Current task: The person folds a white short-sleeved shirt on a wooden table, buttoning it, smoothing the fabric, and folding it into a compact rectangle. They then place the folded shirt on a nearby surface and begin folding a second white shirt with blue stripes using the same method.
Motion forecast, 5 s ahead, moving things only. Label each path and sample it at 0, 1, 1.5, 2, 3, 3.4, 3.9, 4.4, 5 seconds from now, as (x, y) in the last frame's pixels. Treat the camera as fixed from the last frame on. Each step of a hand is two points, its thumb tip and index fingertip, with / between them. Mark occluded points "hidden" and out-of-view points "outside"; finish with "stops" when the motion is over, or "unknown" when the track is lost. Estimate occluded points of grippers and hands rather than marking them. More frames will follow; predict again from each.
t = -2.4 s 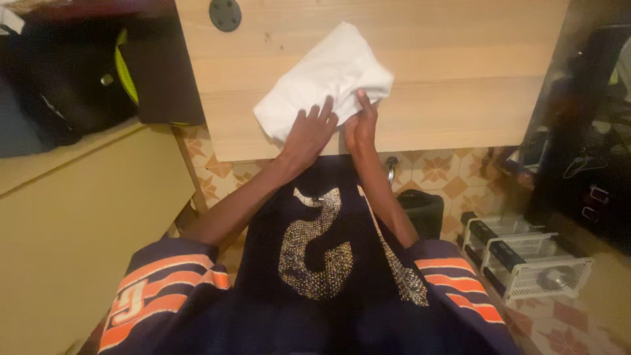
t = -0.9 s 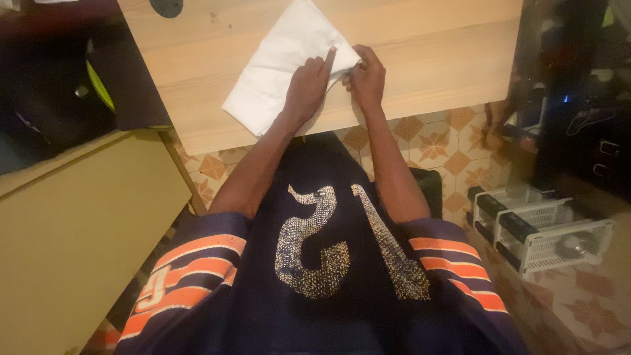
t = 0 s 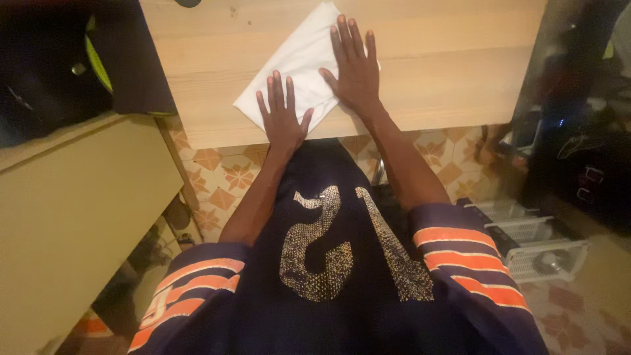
folded plain white shirt: (304, 73) (319, 75) (322, 68) (337, 90) (286, 156) (271, 163) (254, 110) (199, 41) outside
left hand: (312, 108)/(287, 77) (320, 107)/(300, 75) (307, 121)/(284, 104) (304, 113)/(300, 107) (248, 200)/(243, 181) (257, 209)/(251, 190) (251, 163)/(239, 142) (201, 113)/(184, 89) (120, 69)/(111, 45)
right hand: (321, 71)/(336, 27) (310, 72)/(321, 21) (352, 10)/outside (375, 60)/(376, 50) (322, 111)/(311, 99) (300, 128)/(285, 103) (276, 71)/(249, 32) outside outside

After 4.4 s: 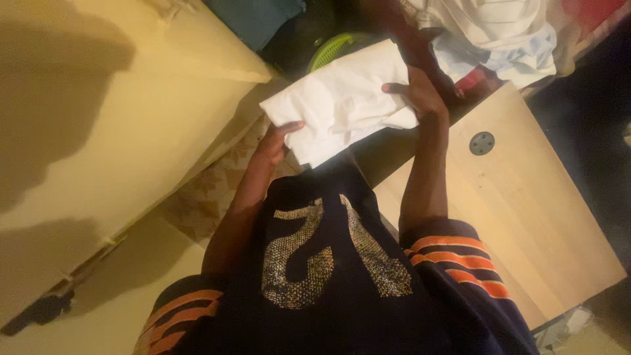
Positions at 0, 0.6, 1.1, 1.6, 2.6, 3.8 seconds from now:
folded plain white shirt: (340, 102) (338, 45) outside outside outside outside
left hand: (300, 125)/(300, 111) (297, 75)/(296, 66) (325, 73)/(329, 72) outside outside (289, 57)/(303, 63)
right hand: (383, 93)/(389, 62) (382, 53)/(383, 36) outside outside outside (310, 10)/(319, 7)

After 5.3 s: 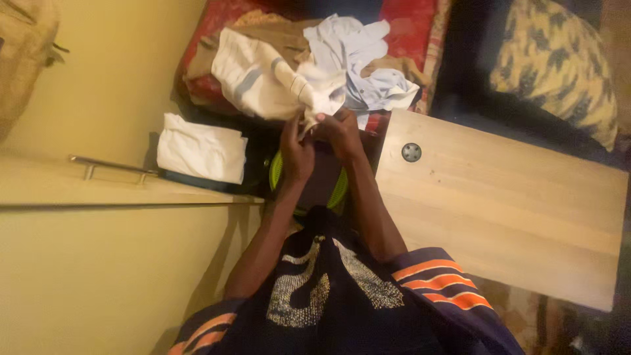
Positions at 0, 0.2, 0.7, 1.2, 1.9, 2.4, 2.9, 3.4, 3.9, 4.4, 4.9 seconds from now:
white shirt with blue stripes: (276, 79) (288, 98) (330, 225) (366, 241) (495, 285) (471, 241) (449, 235) (435, 235) (403, 224) (393, 226) (399, 225)
left hand: (311, 130)/(302, 108) (299, 130)/(303, 122) (338, 175)/(343, 171) (349, 204)/(352, 199) (406, 232)/(419, 223) (444, 210)/(441, 189) (389, 222)/(380, 211) (358, 217)/(353, 211) (332, 206)/(325, 209) (327, 209)/(320, 213) (432, 291)/(420, 282)
right hand: (321, 117)/(318, 118) (340, 124)/(335, 123) (340, 185)/(344, 172) (404, 239)/(409, 238) (595, 308)/(597, 327) (546, 230)/(567, 222) (490, 249)/(496, 248) (454, 245)/(458, 243) (385, 230)/(400, 218) (408, 243)/(410, 240) (492, 252)/(505, 257)

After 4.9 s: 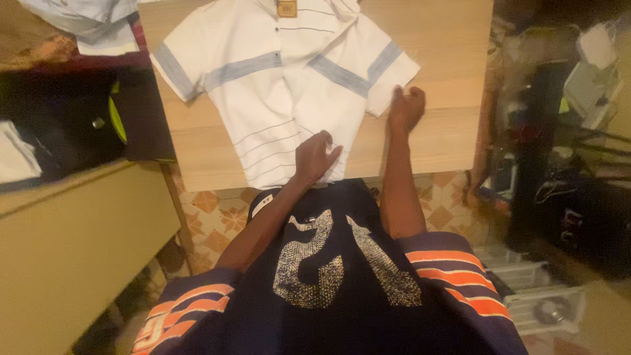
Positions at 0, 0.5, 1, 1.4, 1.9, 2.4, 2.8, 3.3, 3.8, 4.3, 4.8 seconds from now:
white shirt with blue stripes: (286, 84) (292, 71) (322, 70) (321, 76) (310, 88) (315, 101) (309, 108) (312, 106) (311, 98) (312, 102) (315, 120)
left hand: (342, 147)/(329, 142) (341, 143)/(336, 134) (341, 159)/(321, 138) (337, 173)/(328, 141) (293, 154)/(294, 141) (272, 148)/(271, 148) (273, 148)/(263, 163) (256, 158)/(253, 153) (255, 143)/(258, 138) (269, 148)/(265, 148) (220, 169)/(228, 172)
right hand: (398, 87)/(411, 89) (408, 27)/(415, 16) (436, 15)/(452, 2) (356, 116)/(358, 114) (316, 163)/(323, 140) (350, 146)/(354, 142) (318, 170)/(325, 157) (332, 162)/(334, 155) (327, 169)/(338, 152) (346, 158)/(352, 155) (418, 152)/(421, 150)

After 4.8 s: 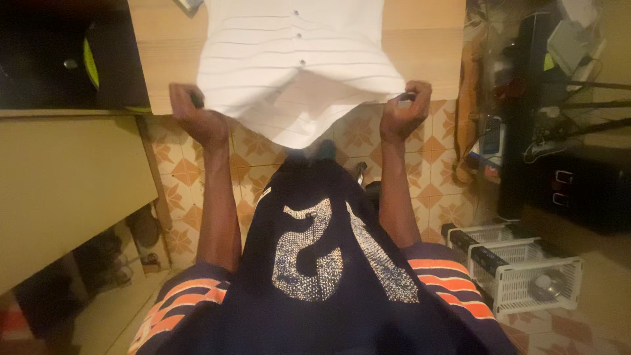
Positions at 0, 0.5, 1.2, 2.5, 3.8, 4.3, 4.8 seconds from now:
white shirt with blue stripes: (298, 47) (290, 58) (279, 33) (288, 34) (285, 36) stops
left hand: (195, 100)/(203, 102) (233, 156)/(233, 151) (272, 90)/(272, 83) outside outside outside (265, 14)/(263, 13)
right hand: (405, 98)/(408, 93) (366, 140)/(365, 134) (325, 91)/(324, 83) outside outside outside (301, 7)/(307, 15)

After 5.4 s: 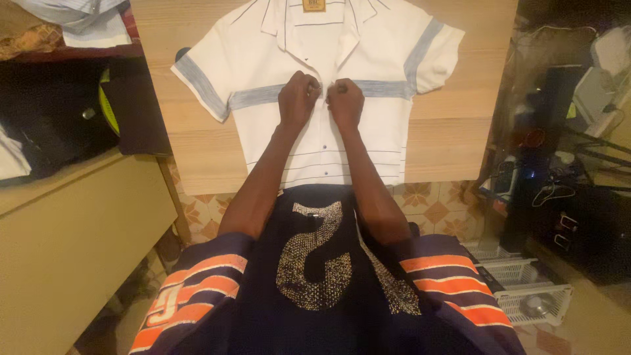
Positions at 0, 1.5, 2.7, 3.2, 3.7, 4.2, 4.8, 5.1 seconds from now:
white shirt with blue stripes: (321, 104) (321, 102) (320, 101) (320, 98) (313, 96) (314, 98) (309, 94) (307, 94)
left hand: (318, 92)/(315, 88) (323, 83)/(318, 85) (313, 79)/(313, 81) (305, 102)/(306, 97) (302, 110)/(304, 104) (311, 106)/(320, 103) (317, 123)/(309, 123) (317, 125)/(314, 118)
right hand: (332, 88)/(332, 89) (323, 85)/(323, 86) (323, 84)/(322, 87) (318, 109)/(329, 105) (319, 116)/(323, 112) (316, 113)/(324, 107) (323, 112)/(318, 106) (315, 107)/(320, 106)

